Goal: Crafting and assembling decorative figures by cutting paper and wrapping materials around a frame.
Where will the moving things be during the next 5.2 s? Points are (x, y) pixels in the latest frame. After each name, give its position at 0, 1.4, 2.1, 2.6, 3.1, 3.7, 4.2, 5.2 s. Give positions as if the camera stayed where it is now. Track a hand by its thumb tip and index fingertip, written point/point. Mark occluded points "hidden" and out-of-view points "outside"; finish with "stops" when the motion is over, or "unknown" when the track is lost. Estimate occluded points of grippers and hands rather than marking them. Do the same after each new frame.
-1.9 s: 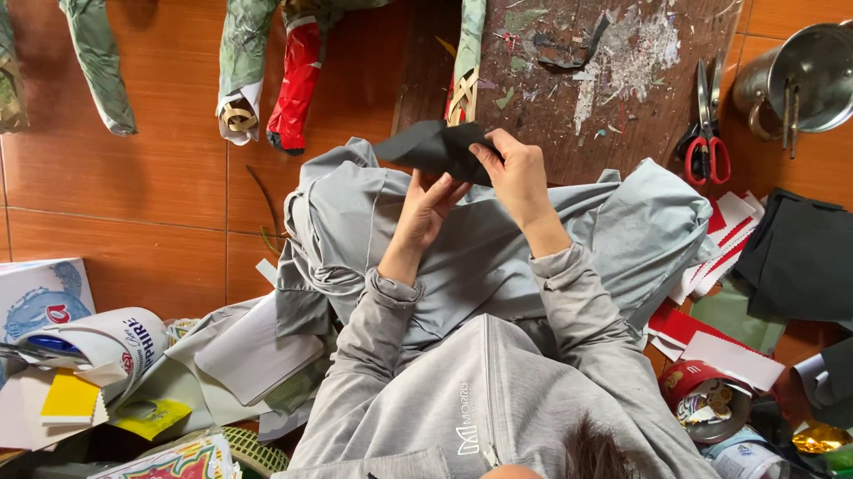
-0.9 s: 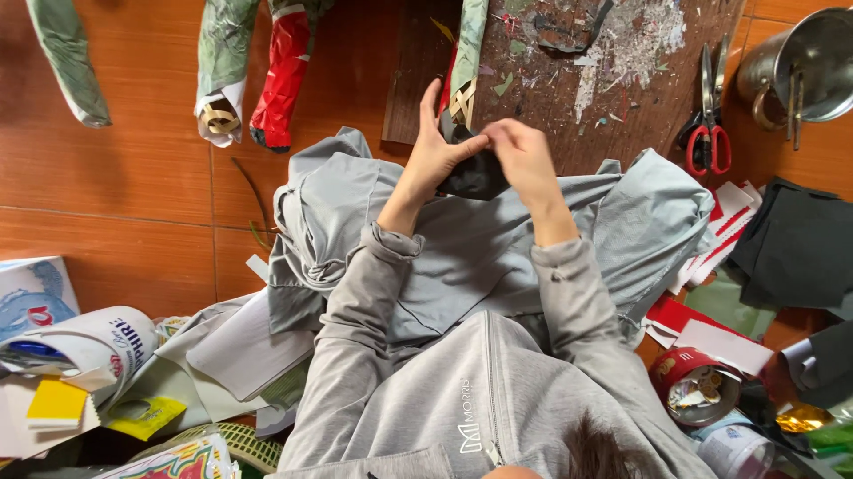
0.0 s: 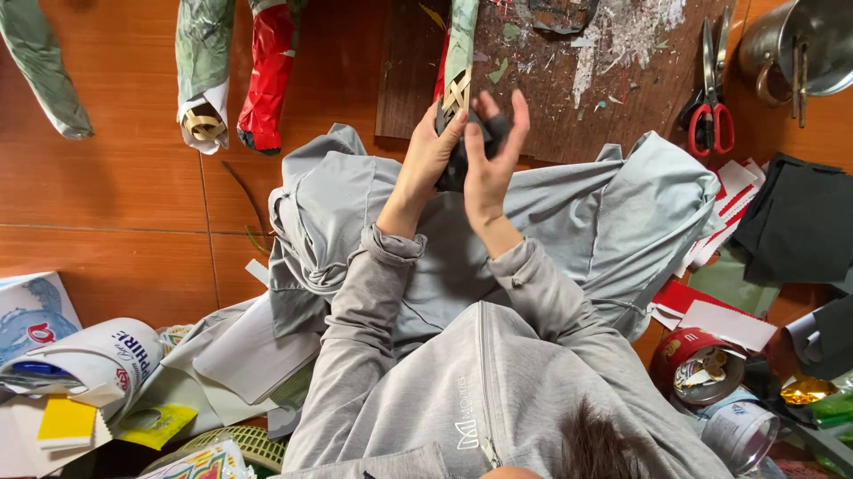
black paper piece: (460, 153) (424, 132) (423, 126) (421, 136) (415, 125) (483, 152) stops
long red paper strip with white backing: (682, 298) (682, 298) (611, 293) (647, 283) (840, 257) outside (783, 336) (555, 264)
white-backed serrated paper strip: (728, 326) (728, 326) (728, 326) (729, 320) (739, 294) (790, 328) (783, 341) (638, 292)
green paper-covered bamboo horse figure: (460, 47) outside outside outside outside stops
left hand: (462, 111)/(464, 96) (443, 108)/(447, 93) (439, 101)/(439, 80) (436, 98)/(423, 67) (365, 65)/(387, 49) (690, 254)/(747, 218) (612, 338)/(630, 331) (524, 247)/(523, 235)
right hand: (481, 120)/(508, 93) (587, 138)/(606, 109) (615, 289)/(633, 278) (647, 285)/(655, 280) (827, 287)/(834, 287) outside (787, 381)/(788, 377) (547, 252)/(548, 227)

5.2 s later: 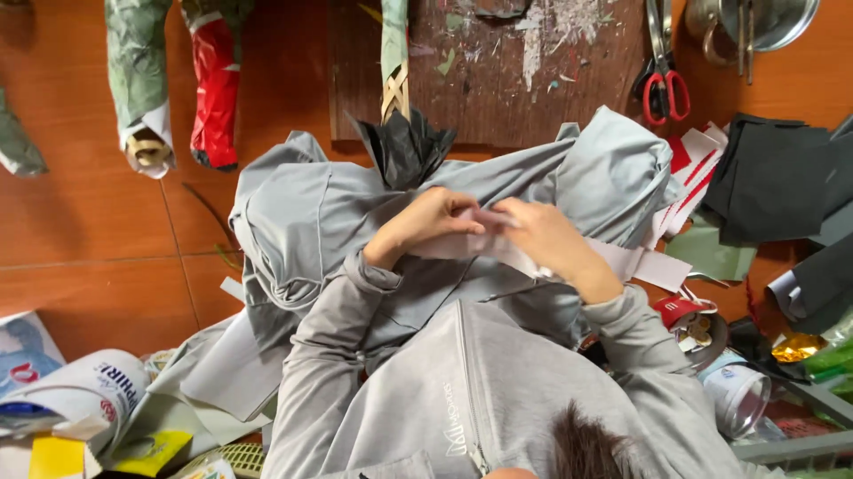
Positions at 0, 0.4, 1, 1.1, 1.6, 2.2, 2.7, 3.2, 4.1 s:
black paper piece: (403, 149) (403, 149) (403, 149) (403, 149) (403, 149) (403, 149) (368, 172) (393, 161) (393, 161)
long red paper strip with white backing: (513, 242) (525, 230) (739, 48) (704, 55) (722, 16) (545, 125) (491, 120) (460, 115) (463, 100)
white-backed serrated paper strip: (593, 258) (557, 254) (546, 247) (538, 243) (541, 239) (547, 227) (541, 230) (542, 223) (539, 217)
left hand: (479, 230)/(479, 218) (474, 219)/(484, 201) (459, 217)/(465, 204) (460, 215)/(465, 201) (463, 190)/(462, 177) (442, 228)/(433, 221) (341, 157)/(367, 145) (361, 129)/(367, 126) (372, 128)/(367, 120)
right hand: (500, 231)/(497, 206) (539, 208)/(538, 189) outside outside outside (482, 156)/(474, 124) (396, 158)/(376, 141) (435, 181)/(434, 192) (436, 122)/(428, 121)

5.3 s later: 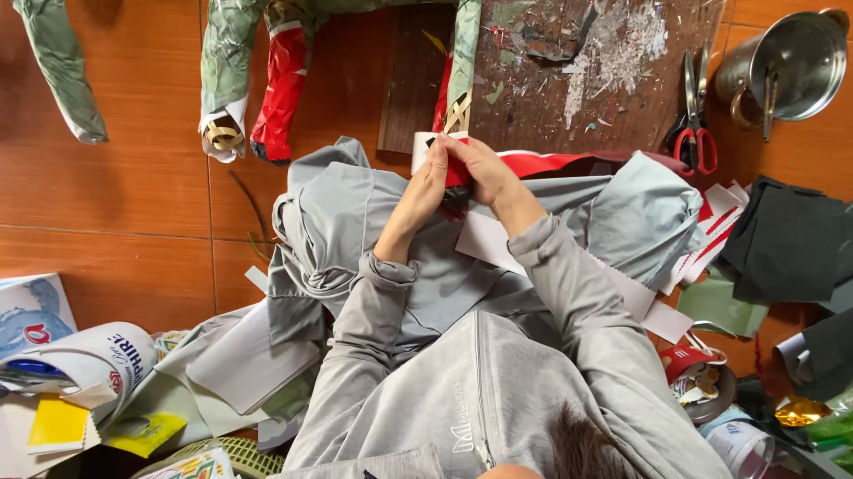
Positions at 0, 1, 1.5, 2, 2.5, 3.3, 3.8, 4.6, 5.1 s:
black paper piece: (456, 200) hidden hidden hidden (436, 198) (429, 203) (427, 203) (423, 203) (441, 215)
long red paper strip with white backing: (533, 162) (497, 129) (480, 142) (431, 113) (421, 97) (407, 87) (472, 26) (484, 137) (435, 131)
green paper-covered bamboo horse figure: (333, 8) (346, 6) (348, 5) (348, 3) outside outside (342, 4) outside outside
left hand: (441, 149)/(454, 141) (506, 154)/(520, 101) (457, 166)/(435, 130) (455, 156)/(430, 117) (437, 127)/(377, 74) (386, 89)/(375, 50) (471, 53)/(489, 27) (453, 138)/(436, 106) (470, 158)/(432, 98)
right hand: (454, 129)/(440, 146) (464, 157)/(475, 141) (471, 167)/(463, 171) (439, 113)/(427, 126) (442, 109)/(427, 117) (429, 109)/(426, 101) (427, 123)/(448, 100) (468, 140)/(457, 155) (453, 96)/(440, 114)

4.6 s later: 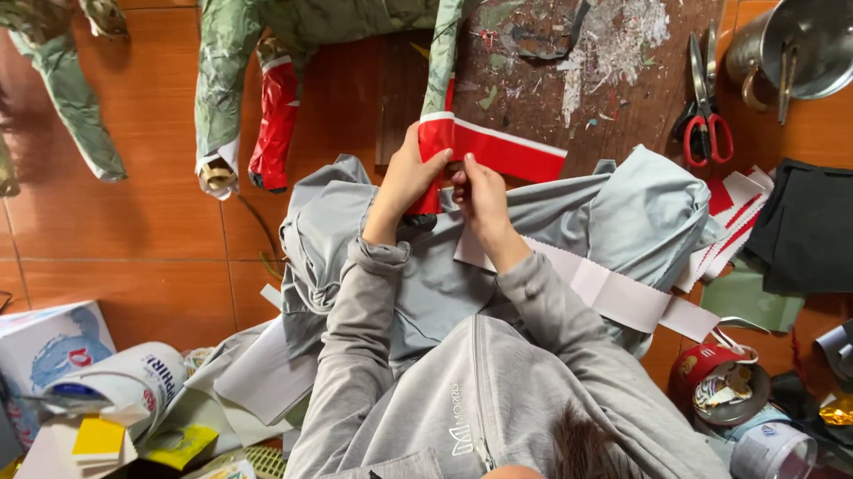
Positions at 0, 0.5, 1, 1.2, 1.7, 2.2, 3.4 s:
black paper piece: (421, 221) (438, 232) (435, 246) (435, 244) (429, 244) (430, 250) (422, 258)
long red paper strip with white backing: (480, 146) (428, 147) (412, 115) (497, 66) (454, 127) (435, 147) (444, 123)
left hand: (447, 152)/(428, 121) (464, 172)/(421, 115) (433, 78)/(394, 21) (488, 112)/(491, 41) (461, 146)/(434, 107) (465, 162)/(426, 100) (453, 130)/(425, 84)
right hand: (465, 150)/(454, 166) (443, 110)/(432, 129) (438, 142)/(458, 115) (460, 142)/(470, 121) (475, 149)/(465, 166) (451, 95)/(432, 115) (465, 109)/(456, 115)

